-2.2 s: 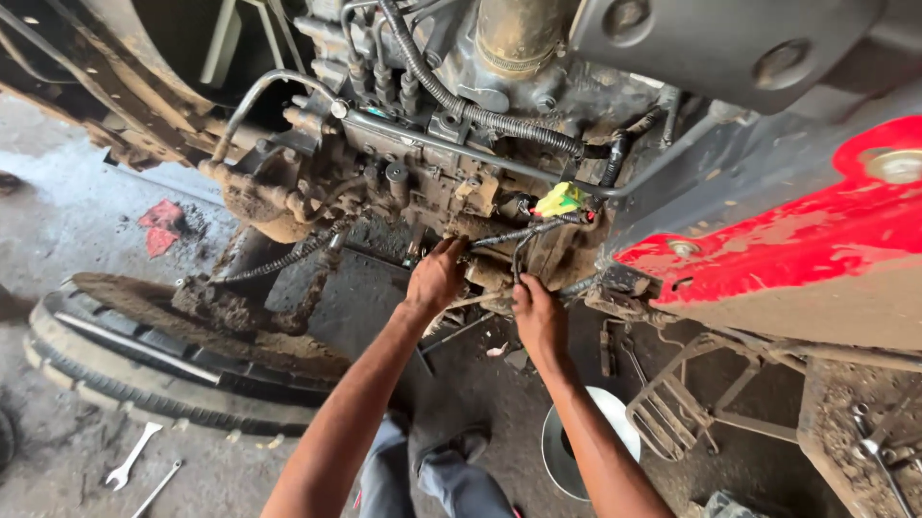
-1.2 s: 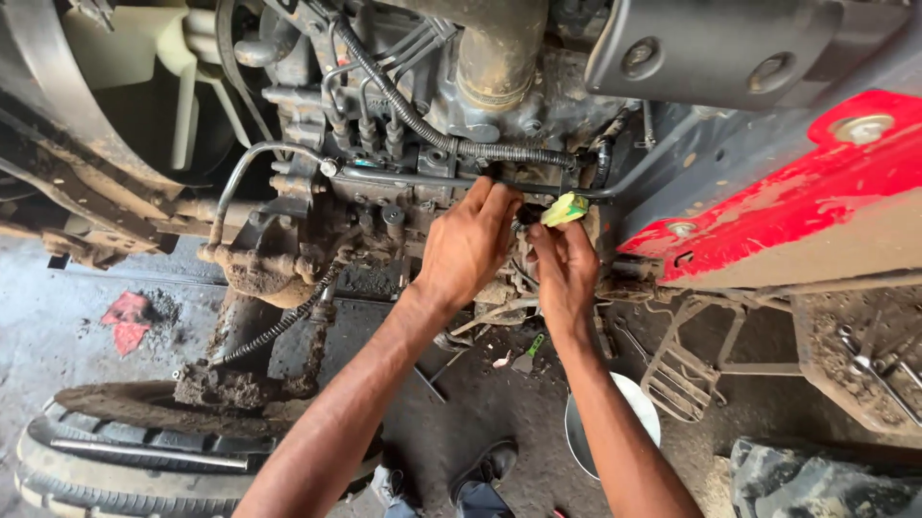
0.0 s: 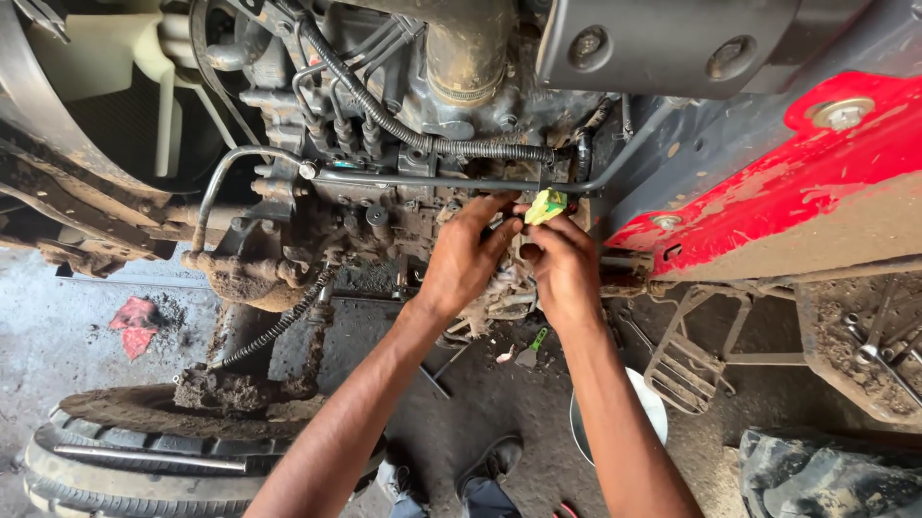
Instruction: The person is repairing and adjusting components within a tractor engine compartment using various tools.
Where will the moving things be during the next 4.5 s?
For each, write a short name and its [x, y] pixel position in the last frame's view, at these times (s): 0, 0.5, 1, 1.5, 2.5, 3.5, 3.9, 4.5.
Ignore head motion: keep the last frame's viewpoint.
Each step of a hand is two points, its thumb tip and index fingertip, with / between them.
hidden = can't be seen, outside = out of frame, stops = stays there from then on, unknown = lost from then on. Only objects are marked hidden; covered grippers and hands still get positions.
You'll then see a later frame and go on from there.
wiring harness with yellow-green connector: [546, 209] [544, 207] [545, 207] [544, 207] [541, 206] [523, 195] stops
dirty cloth rag: [504, 285] [506, 285] [508, 285] [510, 284] [501, 290] [462, 348] [568, 376] [738, 420]
left hand: [519, 224]/[514, 195] [509, 239]/[508, 231] [512, 258]/[514, 227] [520, 225]/[516, 205] [494, 234]/[494, 215] [467, 354]/[476, 335] [622, 407]/[622, 372] [737, 382]/[754, 370]
right hand: [537, 229]/[530, 207] [529, 237]/[528, 219] [531, 229]/[525, 220] [538, 221]/[543, 208] [538, 226]/[544, 209] [483, 415]/[489, 367] [676, 392]/[639, 346] [802, 328]/[808, 330]

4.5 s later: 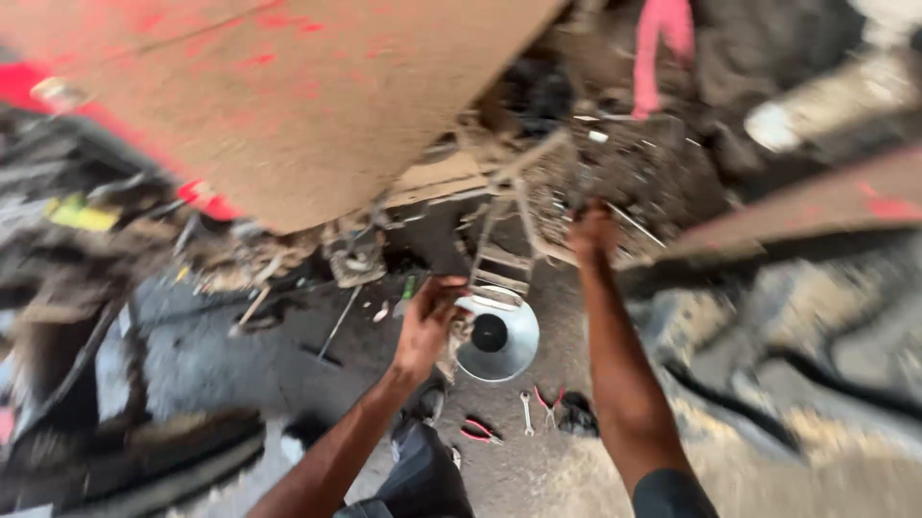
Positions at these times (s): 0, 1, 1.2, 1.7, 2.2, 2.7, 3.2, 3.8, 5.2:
dirty cloth rag: [457, 334] [77, 415] hidden hidden hidden hidden hidden [337, 375] hidden
silver open-end wrench: hidden hidden [43, 305] [19, 266] [15, 265] [19, 267] [332, 362] hidden hidden
left hand: [449, 300]/[460, 284] [49, 375]/[58, 367] outside outside outside outside outside [331, 339]/[341, 330] [293, 227]/[293, 222]

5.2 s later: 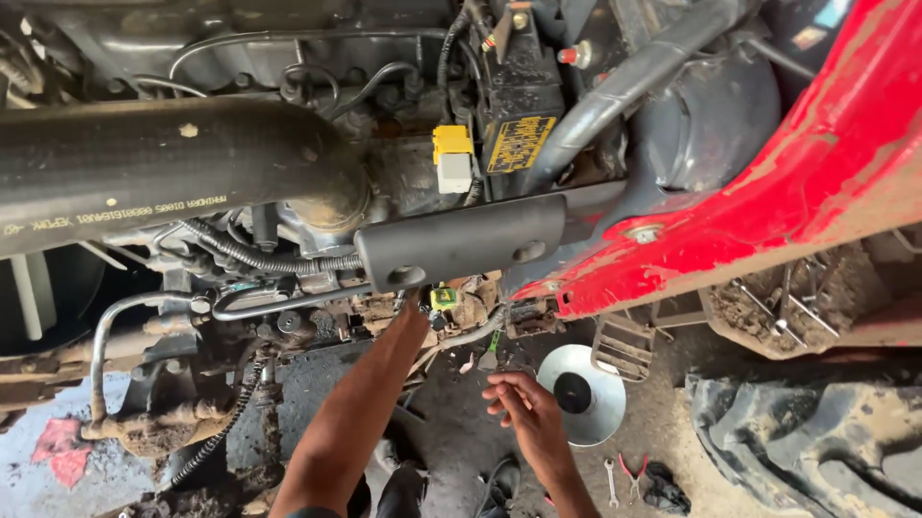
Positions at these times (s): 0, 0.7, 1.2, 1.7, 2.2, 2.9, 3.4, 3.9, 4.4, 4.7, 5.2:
dirty cloth rag: hidden [474, 309] [477, 331] [479, 357] [483, 388] [474, 321] [460, 317] [449, 339] [452, 336] [450, 325] [457, 332]
long steel socket wrench: hidden hidden hidden hidden hidden [485, 311] [492, 309] [489, 311] [483, 297] stops
left hand: [491, 289]/[487, 283] [501, 303]/[499, 296] [474, 281]/[473, 277] [466, 304]/[467, 300] [475, 346]/[489, 337] [477, 282]/[484, 279] [456, 288]/[459, 278] [436, 304]/[432, 282] [442, 296]/[447, 294] [458, 282]/[465, 281] [449, 296]/[456, 289]
right hand: [505, 386]/[493, 381] [502, 391]/[491, 389] [760, 356]/[751, 363] [798, 266]/[786, 275] [709, 474]/[697, 480] [484, 345]/[472, 351] [496, 336]/[486, 342] [498, 336]/[488, 342] [481, 328]/[475, 334] [471, 312]/[468, 317] [476, 331]/[468, 337]

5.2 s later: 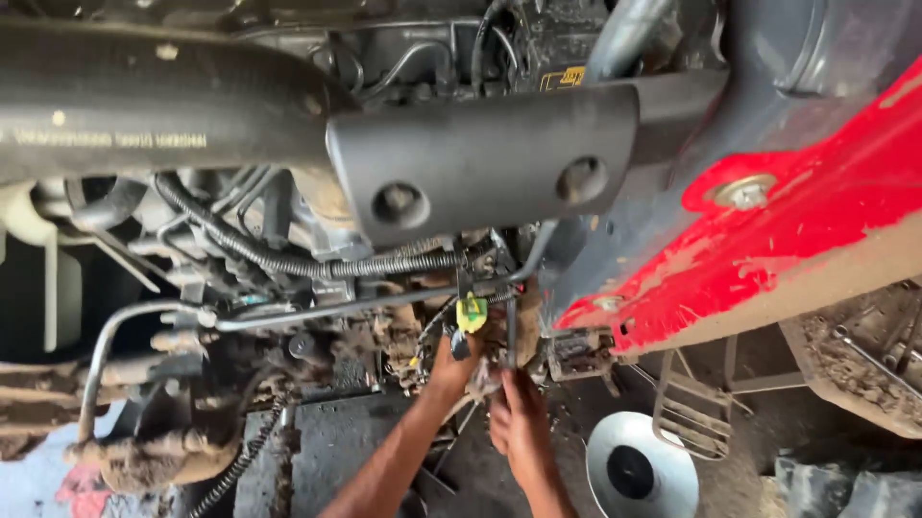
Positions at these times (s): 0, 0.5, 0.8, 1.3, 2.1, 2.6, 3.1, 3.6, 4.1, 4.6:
dirty cloth rag: [484, 377] [504, 345] [521, 340] [519, 335] [523, 390] [522, 381] [520, 373] [519, 365] [508, 381] [498, 397]
long steel socket wrench: [511, 334] [521, 342] [535, 331] [545, 295] [549, 344] [533, 320] [534, 310] [518, 317] [525, 332] [528, 324]
left hand: [476, 334]/[484, 326] [506, 299]/[522, 307] [514, 300]/[522, 299] [515, 294]/[524, 289] [541, 338]/[527, 301] [525, 330]/[538, 344] [530, 329]/[536, 345] [521, 344]/[514, 324] [528, 357]/[526, 353] [538, 362]/[540, 339]
right hand: [508, 375]/[498, 382] [531, 370]/[509, 375] [544, 353]/[529, 359] [557, 315]/[566, 338] [538, 381]/[543, 385] [534, 384]/[545, 395] [542, 379]/[554, 395] [505, 397]/[506, 399] [518, 386]/[518, 389] [520, 391]/[522, 399]

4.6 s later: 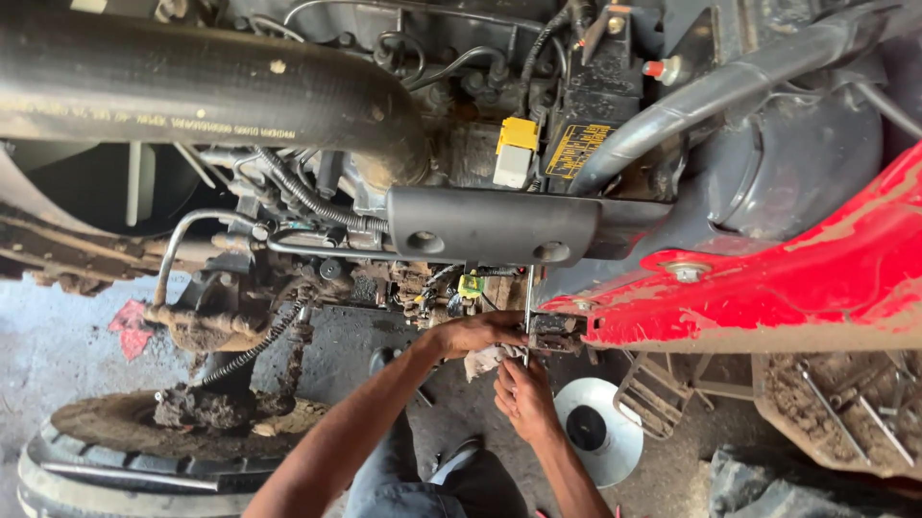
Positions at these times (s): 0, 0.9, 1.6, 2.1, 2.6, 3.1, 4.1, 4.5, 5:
dirty cloth rag: [487, 360] [517, 372] [497, 366] [493, 324] [495, 318] [500, 319] [507, 317] [493, 321] [498, 323]
left hand: [527, 341]/[536, 320] [519, 329]/[529, 331] [515, 321]/[519, 315] [501, 325]/[505, 312] [473, 305]/[481, 295] [433, 303]/[444, 293] [418, 317]/[427, 306] [412, 329]/[420, 319] [497, 306]/[503, 298]
right hand: [507, 359]/[507, 366] [517, 363]/[514, 346] [499, 366]/[498, 350] [496, 329]/[494, 325] [518, 318]/[511, 320] [519, 313]/[503, 311] [518, 321]/[506, 323] [495, 314]/[489, 316] [502, 322]/[498, 322]

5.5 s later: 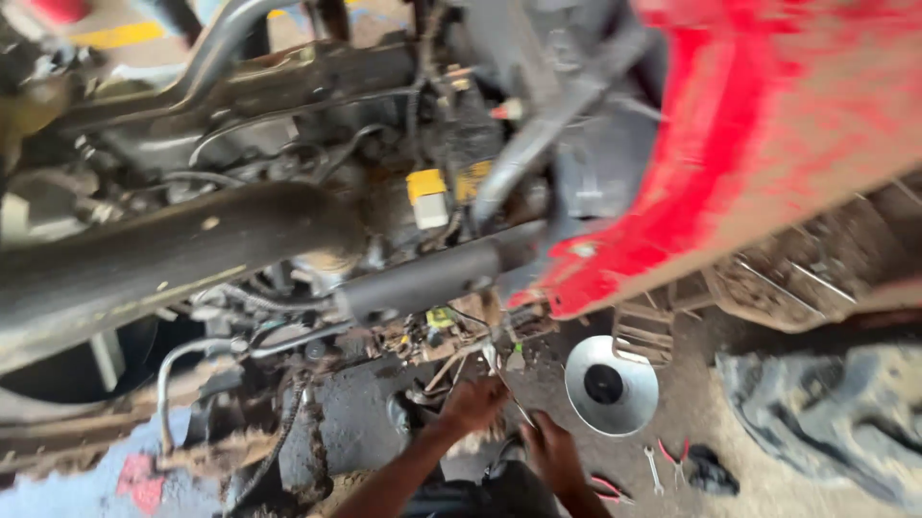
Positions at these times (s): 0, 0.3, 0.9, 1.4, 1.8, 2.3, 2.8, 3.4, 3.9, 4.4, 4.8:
dirty cloth rag: [486, 429] [583, 458] [675, 400] [683, 476] [528, 514] [493, 512] hidden hidden hidden hidden hidden
long steel socket wrench: [514, 403] [677, 430] [751, 353] [806, 296] [806, 296] [806, 296] hidden hidden hidden hidden hidden
muddy metal pipe assembly: [458, 355] [458, 355] [458, 355] [458, 355] [458, 355] [458, 355] [470, 365] [471, 354] [458, 360] [454, 362] [447, 389]
left hand: [505, 399]/[504, 393] [608, 413]/[607, 425] [666, 369]/[673, 361] [647, 448]/[623, 407] [504, 484]/[511, 458] [469, 470]/[471, 453] [467, 386]/[458, 365] [467, 380]/[455, 375] [497, 387]/[453, 377] [459, 392]/[439, 390] [459, 413]/[442, 408]
right hand: [526, 431]/[528, 422] [660, 460]/[661, 461] [802, 277]/[790, 266] [630, 392]/[588, 388] outside [540, 388]/[540, 377] [492, 322]/[504, 311] [492, 334]/[499, 329] [482, 353]/[483, 347] [478, 375]/[474, 369] [468, 384]/[465, 375]

